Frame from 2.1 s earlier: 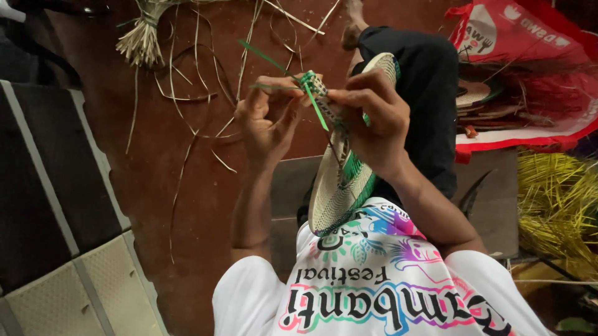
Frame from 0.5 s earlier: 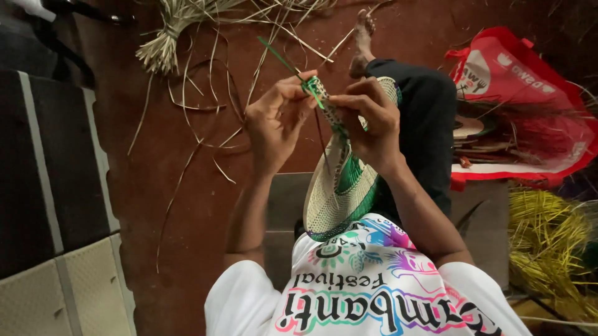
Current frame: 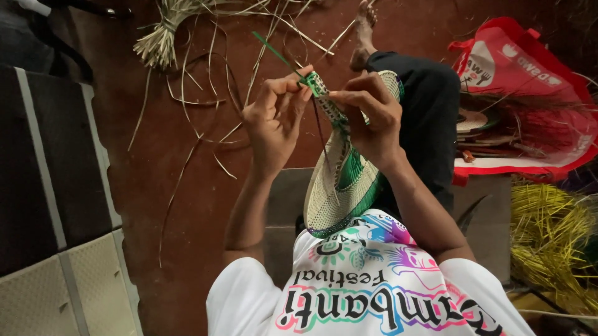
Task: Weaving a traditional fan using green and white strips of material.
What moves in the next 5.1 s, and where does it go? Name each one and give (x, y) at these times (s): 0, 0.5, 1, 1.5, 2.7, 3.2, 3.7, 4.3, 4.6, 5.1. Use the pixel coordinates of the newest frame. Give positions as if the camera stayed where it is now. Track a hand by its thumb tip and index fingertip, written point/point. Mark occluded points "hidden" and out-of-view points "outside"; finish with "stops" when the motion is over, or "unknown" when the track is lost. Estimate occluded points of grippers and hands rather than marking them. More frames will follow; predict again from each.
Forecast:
green and white woven fan: (343, 168) (345, 165) (347, 163) (350, 163) (367, 150) (409, 136) (417, 150) (412, 148) (415, 144) (417, 147)
left hand: (306, 88)/(301, 90) (307, 87)/(301, 89) (316, 94)/(313, 82) (320, 97)/(313, 92) (369, 84)/(372, 54) (442, 70)/(453, 46) (446, 96)/(449, 73) (433, 108)/(427, 65) (432, 93)/(428, 78) (431, 92)/(431, 83)
right hand: (340, 92)/(326, 92) (341, 101)/(331, 100) (350, 110)/(347, 102) (336, 113)/(340, 102) (401, 120)/(408, 117) (427, 120)/(429, 113) (424, 125)/(428, 108) (445, 101)/(462, 89) (448, 100)/(449, 97) (435, 112)/(426, 118)

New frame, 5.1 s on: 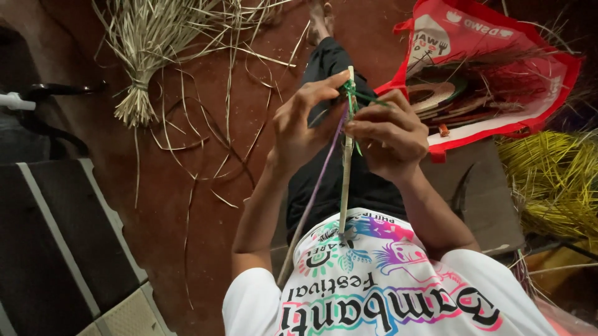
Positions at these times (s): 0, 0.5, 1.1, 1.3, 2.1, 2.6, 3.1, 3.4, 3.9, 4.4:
green and white woven fan: (348, 154) (349, 152) (353, 154) (351, 155) (350, 158) (338, 156) (337, 156) (337, 155) (337, 154) (329, 154)
left hand: (346, 99)/(338, 92) (353, 101)/(341, 88) (354, 117)/(374, 110) (352, 112)/(347, 115) (356, 112)/(350, 90) (337, 98)/(341, 94) (322, 93)/(324, 91) (325, 92)/(323, 87) (321, 91)/(319, 85) (298, 76)/(291, 85)
right hand: (354, 117)/(343, 127) (372, 115)/(361, 130) (408, 126)/(386, 109) (384, 114)/(377, 109) (356, 104)/(355, 107) (354, 115)/(358, 96) (342, 113)/(335, 98) (338, 111)/(333, 96) (332, 108)/(331, 99) (313, 105)/(316, 97)

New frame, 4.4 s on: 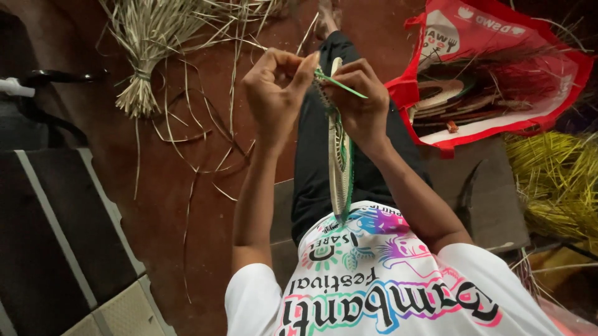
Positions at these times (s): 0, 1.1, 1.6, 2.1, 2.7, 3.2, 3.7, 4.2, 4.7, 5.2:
left hand: (311, 60)/(303, 70) (305, 76)/(298, 76) (300, 78)/(291, 80) (307, 82)/(298, 81) (303, 83)/(297, 78) (319, 90)/(313, 88) (322, 86)/(303, 74) (322, 85)/(320, 79) (330, 87)/(324, 79) (322, 86)/(317, 77)
right hand: (325, 92)/(328, 83) (316, 90)/(315, 84) (322, 89)/(316, 88) (320, 92)/(317, 88) (313, 103)/(322, 90) (323, 104)/(321, 99) (337, 124)/(337, 125) (326, 108)/(326, 113) (336, 117)/(334, 120) (340, 102)/(328, 89)

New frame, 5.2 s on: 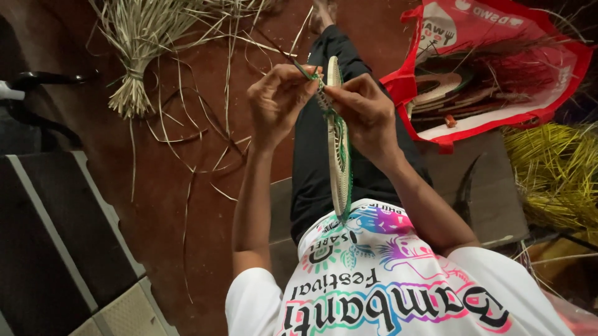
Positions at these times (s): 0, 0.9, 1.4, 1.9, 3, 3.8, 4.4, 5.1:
green and white woven fan: (338, 143) (337, 143) (335, 144) (335, 143) (336, 145) (337, 142) (335, 150) (345, 157)
left hand: (318, 83)/(312, 74) (309, 88)/(302, 84) (300, 91)/(297, 81) (310, 109)/(306, 100) (293, 81)/(286, 83) (302, 85)/(292, 84) (305, 90)/(297, 88) (312, 90)/(300, 69)
right hand: (337, 99)/(323, 87) (321, 97)/(322, 91) (314, 96)/(315, 91) (315, 96)/(310, 87) (322, 94)/(309, 87) (312, 106)/(321, 99) (312, 103)/(313, 99) (327, 124)/(323, 114)

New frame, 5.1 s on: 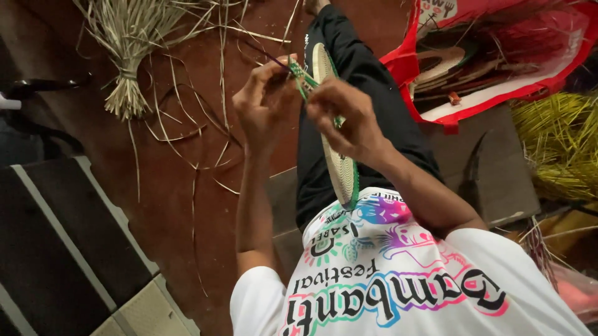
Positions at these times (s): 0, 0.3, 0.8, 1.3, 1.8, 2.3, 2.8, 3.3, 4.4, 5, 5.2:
green and white woven fan: (337, 149) (332, 137) stops
left hand: (298, 83)/(284, 61) (293, 79)/(283, 63) (297, 82)/(288, 68) (297, 83)/(286, 71) (282, 77)/(270, 68) (304, 93)/(292, 100) (284, 83)/(276, 84) (289, 80)/(281, 81) (303, 91)/(295, 88) (312, 92)/(286, 66) (316, 91)/(300, 67)
right hand: (315, 116)/(310, 107) (319, 103)/(306, 86) (318, 95)/(308, 85) (309, 93)/(309, 86) (307, 87)/(305, 83) (308, 87)/(300, 85) (305, 87)/(300, 86) (297, 97)/(300, 83) (306, 101)/(310, 93) (310, 129)/(322, 110) (323, 110)/(322, 106)

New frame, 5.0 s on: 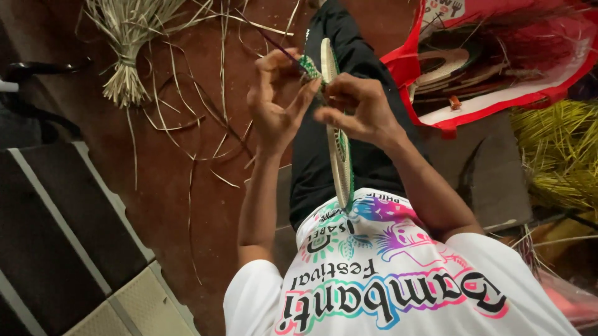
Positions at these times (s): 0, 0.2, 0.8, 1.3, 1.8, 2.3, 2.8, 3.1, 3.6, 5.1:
green and white woven fan: (337, 134) (338, 131) (335, 129) (336, 129) (338, 130) (340, 130) (336, 132) (337, 131) (338, 129) (326, 128)
left hand: (320, 84)/(296, 55) (324, 82)/(310, 57) (316, 83)/(301, 59) (324, 88)/(306, 62) (327, 91)/(310, 62) (322, 93)/(311, 63) (321, 89)/(305, 74) (322, 87)/(308, 69) (320, 89)/(310, 66) (302, 94)/(294, 72)
right hand: (316, 122)/(328, 103) (330, 103)/(329, 99) (324, 106)/(331, 104) (328, 94)/(331, 87) (334, 97)/(336, 93) (330, 103)/(332, 100) (320, 105)/(327, 114) (322, 101)/(330, 112) (332, 92)/(335, 91) (308, 105)/(322, 107)

